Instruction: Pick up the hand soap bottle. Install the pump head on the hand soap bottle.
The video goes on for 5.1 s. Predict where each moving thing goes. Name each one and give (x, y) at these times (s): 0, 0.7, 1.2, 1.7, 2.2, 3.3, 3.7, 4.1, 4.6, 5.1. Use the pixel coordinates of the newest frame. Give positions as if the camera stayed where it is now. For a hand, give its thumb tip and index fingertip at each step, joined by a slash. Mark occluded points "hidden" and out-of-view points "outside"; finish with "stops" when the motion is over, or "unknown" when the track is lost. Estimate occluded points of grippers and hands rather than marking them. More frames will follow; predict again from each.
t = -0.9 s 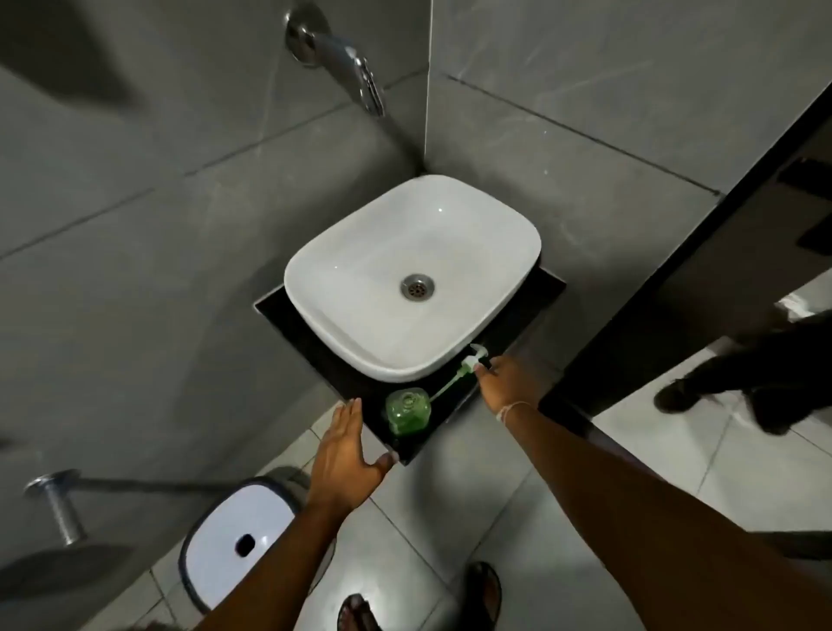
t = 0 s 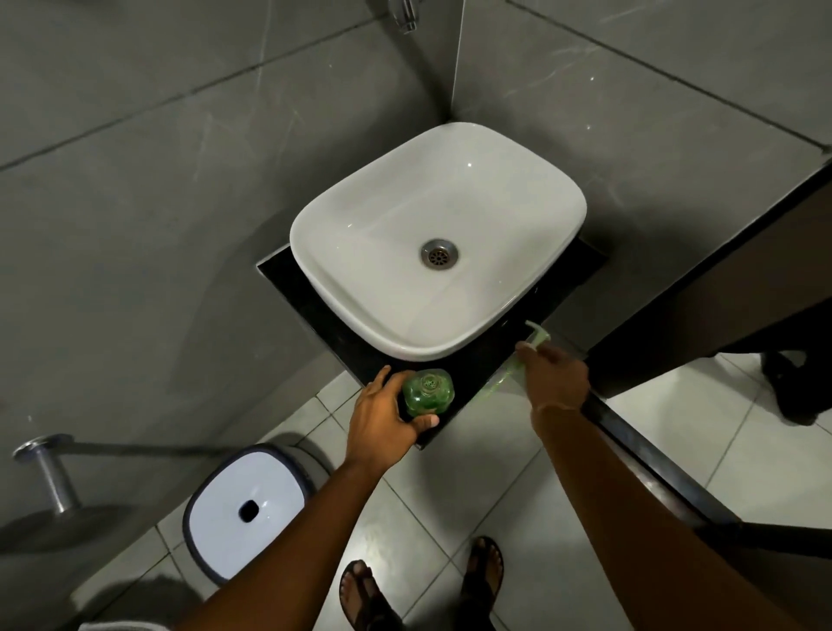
white and green soap pump head: (533, 340) (456, 340) (431, 376) stops
right hand: (519, 344)/(524, 356) (448, 356)/(457, 333) (430, 396)/(434, 368) (418, 398)/(433, 378) (410, 394)/(436, 381) (422, 397)/(441, 380) (419, 396)/(456, 397) (421, 393)/(436, 375) (424, 395)/(432, 369) (419, 392)/(436, 377)

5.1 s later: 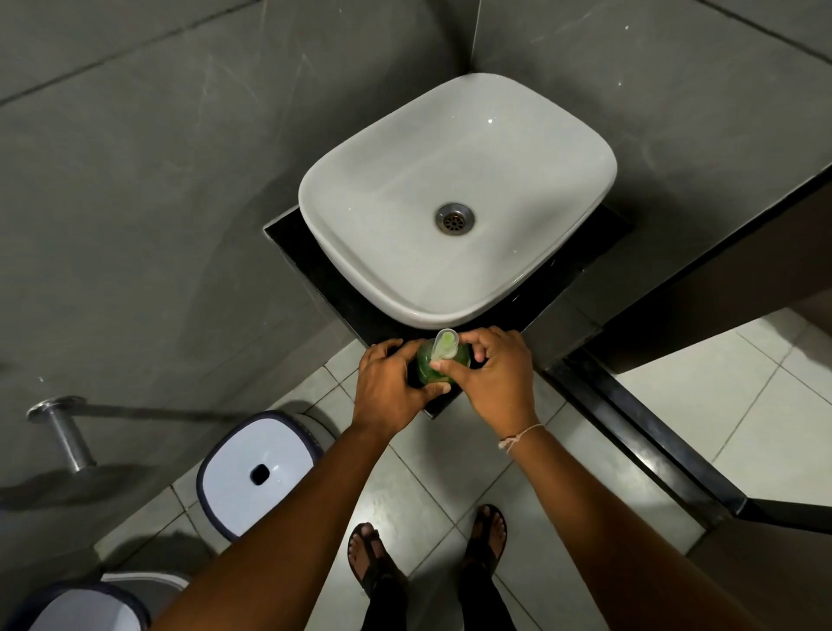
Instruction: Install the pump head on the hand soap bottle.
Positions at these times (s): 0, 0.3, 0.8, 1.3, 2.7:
right hand: (433, 361)/(452, 346) (438, 361)/(443, 329) (437, 363)/(442, 336) (432, 360)/(443, 344) (437, 349)/(436, 322)

